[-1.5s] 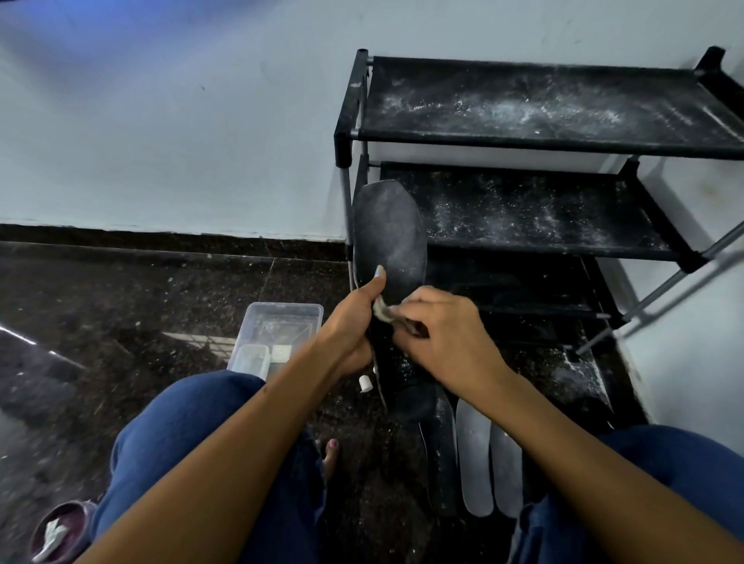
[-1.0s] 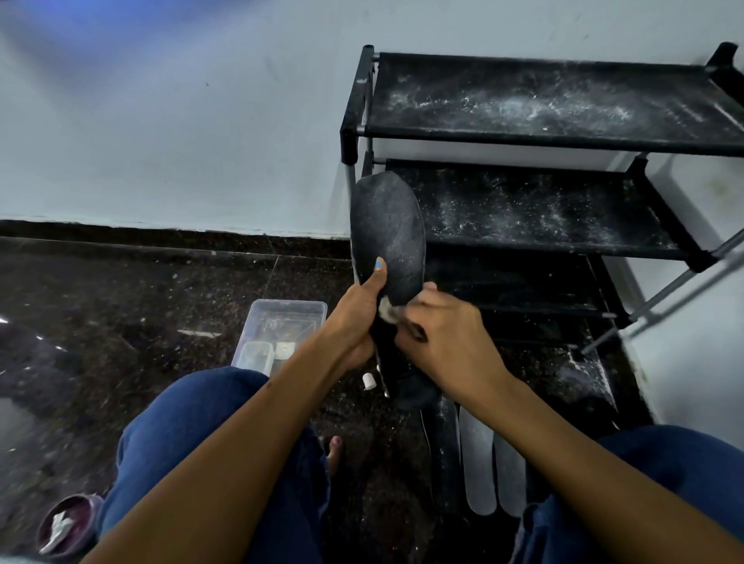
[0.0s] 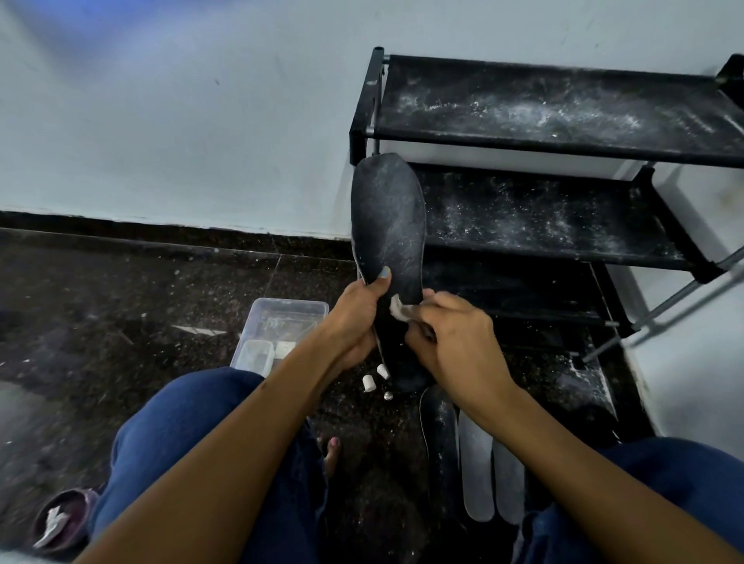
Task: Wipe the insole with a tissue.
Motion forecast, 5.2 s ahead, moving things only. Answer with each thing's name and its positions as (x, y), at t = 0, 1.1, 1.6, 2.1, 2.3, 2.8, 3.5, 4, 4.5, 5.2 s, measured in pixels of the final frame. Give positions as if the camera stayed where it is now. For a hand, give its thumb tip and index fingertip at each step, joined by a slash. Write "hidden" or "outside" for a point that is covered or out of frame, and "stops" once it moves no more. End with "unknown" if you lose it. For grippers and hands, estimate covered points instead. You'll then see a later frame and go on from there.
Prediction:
black insole: (395, 270) (382, 251) (386, 251) (378, 245) (372, 240) (375, 245) (371, 243) (376, 246) (403, 276) (427, 313)
crumpled white tissue: (400, 308) (381, 327) (386, 326) (372, 366) (378, 336) (416, 287) (379, 369) (378, 382) (420, 350) (416, 285)
left hand: (390, 271)/(415, 280) (387, 270)/(408, 281) (389, 272)/(409, 283) (381, 266)/(401, 275) (374, 261)/(395, 271) (379, 264)/(397, 270) (375, 262)/(392, 268) (384, 263)/(401, 271) (386, 247)/(427, 271) (386, 232)/(458, 270)
right hand: (410, 328)/(401, 316) (393, 343)/(385, 326) (399, 346)/(398, 342) (391, 374)/(389, 375) (394, 351)/(387, 342) (427, 295)/(427, 274) (391, 377)/(385, 367) (395, 386)/(378, 373) (417, 347)/(407, 334) (423, 303)/(418, 287)

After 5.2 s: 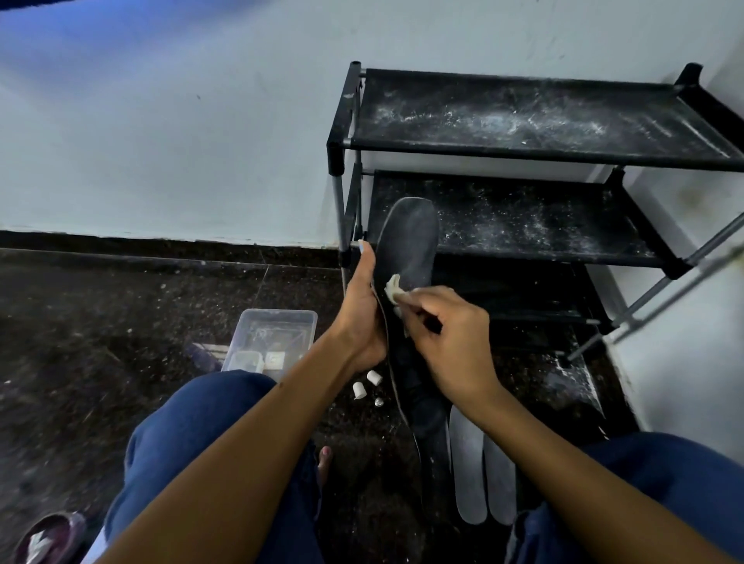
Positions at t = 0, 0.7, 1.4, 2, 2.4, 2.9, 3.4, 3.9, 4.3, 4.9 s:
black insole: (407, 316) (410, 324) (412, 331) (407, 336) (405, 340) (403, 336) (406, 343) (406, 346) (406, 356) (404, 361)
crumpled white tissue: (395, 290) (420, 272) (439, 262) (393, 291) (392, 293) (402, 290) (426, 259) (412, 261) (413, 263) (420, 264)
left hand: (364, 239)/(436, 274) (367, 249)/(445, 280) (373, 253)/(449, 298) (375, 258)/(440, 290) (383, 264)/(435, 290) (381, 265)/(428, 285) (380, 253)/(447, 306) (411, 267)/(451, 311) (418, 292)/(437, 292) (417, 321)/(439, 282)
right hand: (402, 307)/(397, 291) (430, 291)/(427, 277) (447, 277)/(445, 267) (406, 307)/(397, 289) (405, 310)/(398, 294) (411, 308)/(405, 293) (439, 277)/(435, 264) (423, 277)/(417, 257) (427, 276)/(418, 259) (430, 280)/(423, 262)

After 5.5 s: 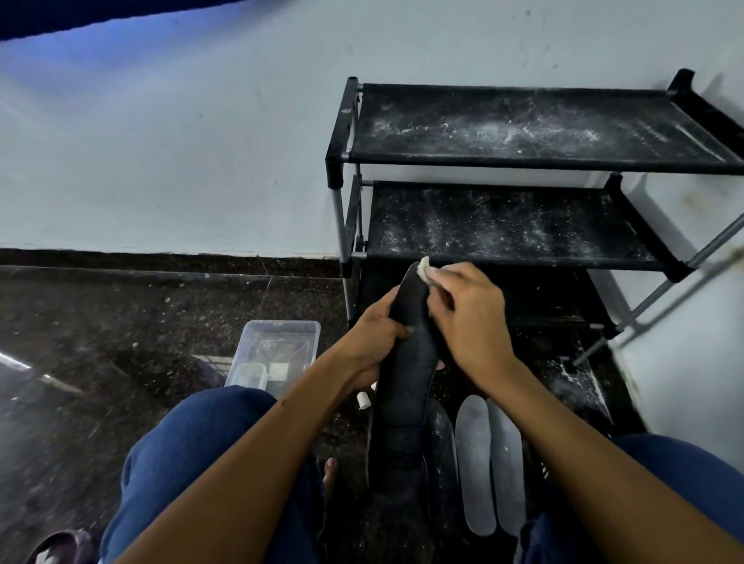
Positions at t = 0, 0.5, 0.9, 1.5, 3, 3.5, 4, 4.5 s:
black insole: (405, 376) (405, 378) (402, 379) (401, 379) (397, 317) (392, 317) (390, 301) (416, 345)
crumpled white tissue: (424, 270) (405, 277) (415, 274) (384, 300) (409, 290) (406, 295) (401, 297) (389, 288)
left hand: (415, 337)/(439, 290) (414, 340)/(435, 296) (413, 341)/(436, 296) (410, 332)/(434, 308) (383, 275)/(409, 283) (394, 290)/(411, 289) (392, 284)/(413, 287) (419, 353)/(438, 343)
right hand: (433, 284)/(426, 267) (419, 295)/(412, 280) (430, 292)/(422, 275) (398, 310)/(389, 300) (421, 304)/(415, 294) (419, 308)/(414, 305) (412, 313)/(405, 301) (405, 298)/(397, 285)

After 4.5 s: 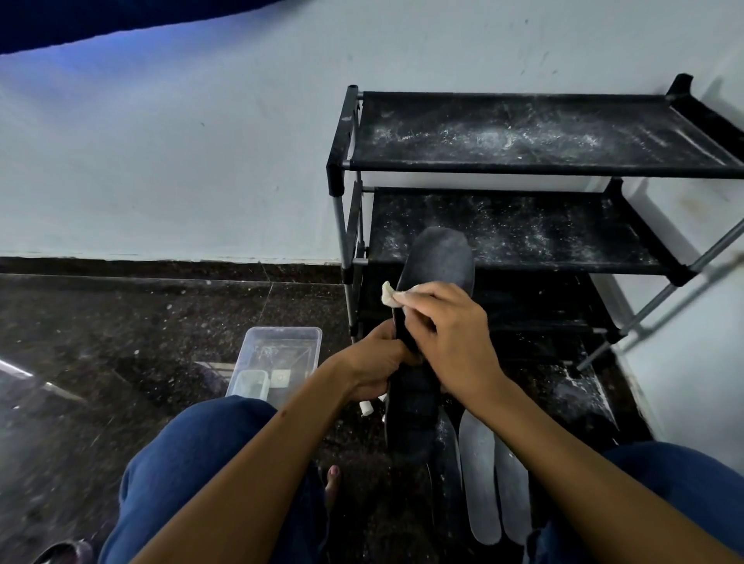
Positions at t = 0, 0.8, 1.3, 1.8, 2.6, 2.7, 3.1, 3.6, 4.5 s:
black insole: (418, 352) (385, 289) (376, 267) (361, 259) (360, 260) (358, 259) (387, 284) (408, 293) (415, 317)
crumpled white tissue: (391, 295) (401, 315) (400, 323) (389, 340) (390, 340) (392, 337) (397, 303) (387, 308) (430, 289)
left hand: (421, 360)/(441, 350) (399, 298)/(412, 297) (380, 285)/(398, 280) (371, 275)/(388, 269) (369, 275)/(386, 269) (369, 275)/(386, 270) (385, 318)/(417, 294) (389, 349)/(420, 317) (401, 368)/(434, 312)
right hand: (407, 305)/(399, 292) (413, 323)/(401, 308) (413, 335)/(403, 326) (399, 352)/(390, 338) (402, 353)/(389, 335) (403, 349)/(390, 335) (408, 316)/(401, 296) (405, 322)/(395, 310) (445, 301)/(436, 290)

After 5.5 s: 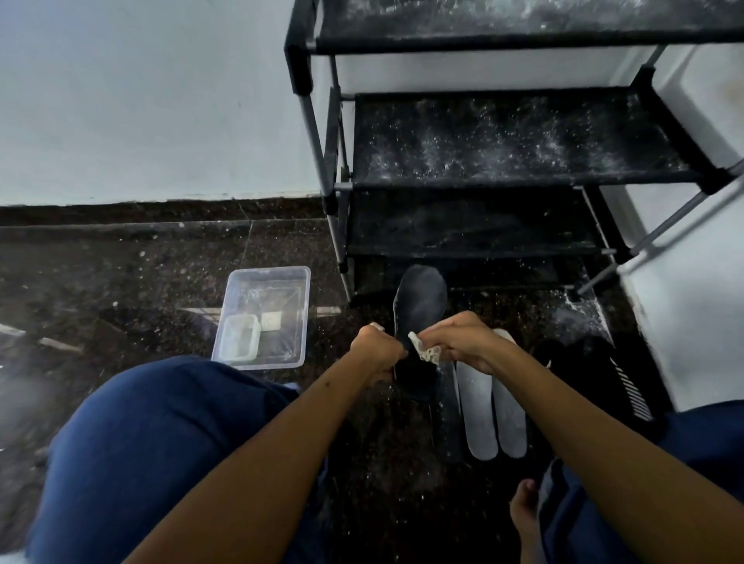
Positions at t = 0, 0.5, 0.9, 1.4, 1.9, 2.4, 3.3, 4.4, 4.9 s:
black insole: (418, 323) (410, 388) (400, 411) (392, 405) stops
crumpled white tissue: (424, 349) (416, 414) (410, 440) (403, 430) (414, 425) (451, 428) (468, 411) (524, 248) (538, 283)
black insole with white specks: (446, 413) (446, 413) (446, 413) (446, 413) (446, 413) (442, 345) (459, 331) (504, 202) (507, 260)
left hand: (405, 350)/(399, 349) (402, 417)/(383, 414) (393, 453)/(381, 456) (374, 433)/(375, 443) (371, 419)/(371, 417) (432, 412)/(427, 414) (432, 398)/(431, 391) (431, 176)/(483, 200) (395, 171)/(489, 201)
right hand: (419, 347)/(418, 345) (402, 403)/(416, 406) (390, 427)/(410, 428) (393, 414)/(401, 420) (407, 410)/(413, 413) (446, 412)/(452, 417) (464, 399)/(466, 394) (510, 238)/(499, 220) (522, 278)/(500, 266)

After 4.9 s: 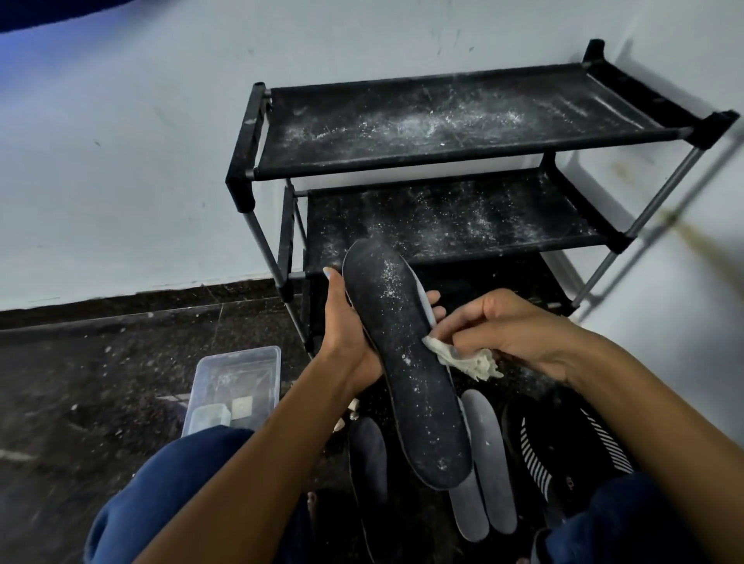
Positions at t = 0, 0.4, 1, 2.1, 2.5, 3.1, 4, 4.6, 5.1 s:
crumpled white tissue: (465, 361) (451, 272) (396, 286) (414, 296) (410, 283) (406, 290) (382, 315) (375, 320) (380, 306)
black insole with white specks: (407, 362) (416, 372) (422, 380) (415, 378) (423, 380) (421, 379) (407, 373) (404, 380) (411, 383)
left hand: (331, 268)/(419, 285) (361, 268)/(444, 299) (387, 284)/(431, 303) (372, 285)/(418, 297) (380, 287)/(425, 301) (376, 289)/(418, 300) (364, 284)/(409, 306) (361, 284)/(403, 307) (379, 341)/(406, 320)
right hand: (452, 356)/(429, 348) (456, 268)/(446, 244) (413, 295)/(399, 279) (419, 290)/(413, 281) (415, 293)/(410, 290) (412, 302)/(407, 287) (393, 332)/(391, 327) (380, 338)/(372, 328) (390, 325)/(382, 311)

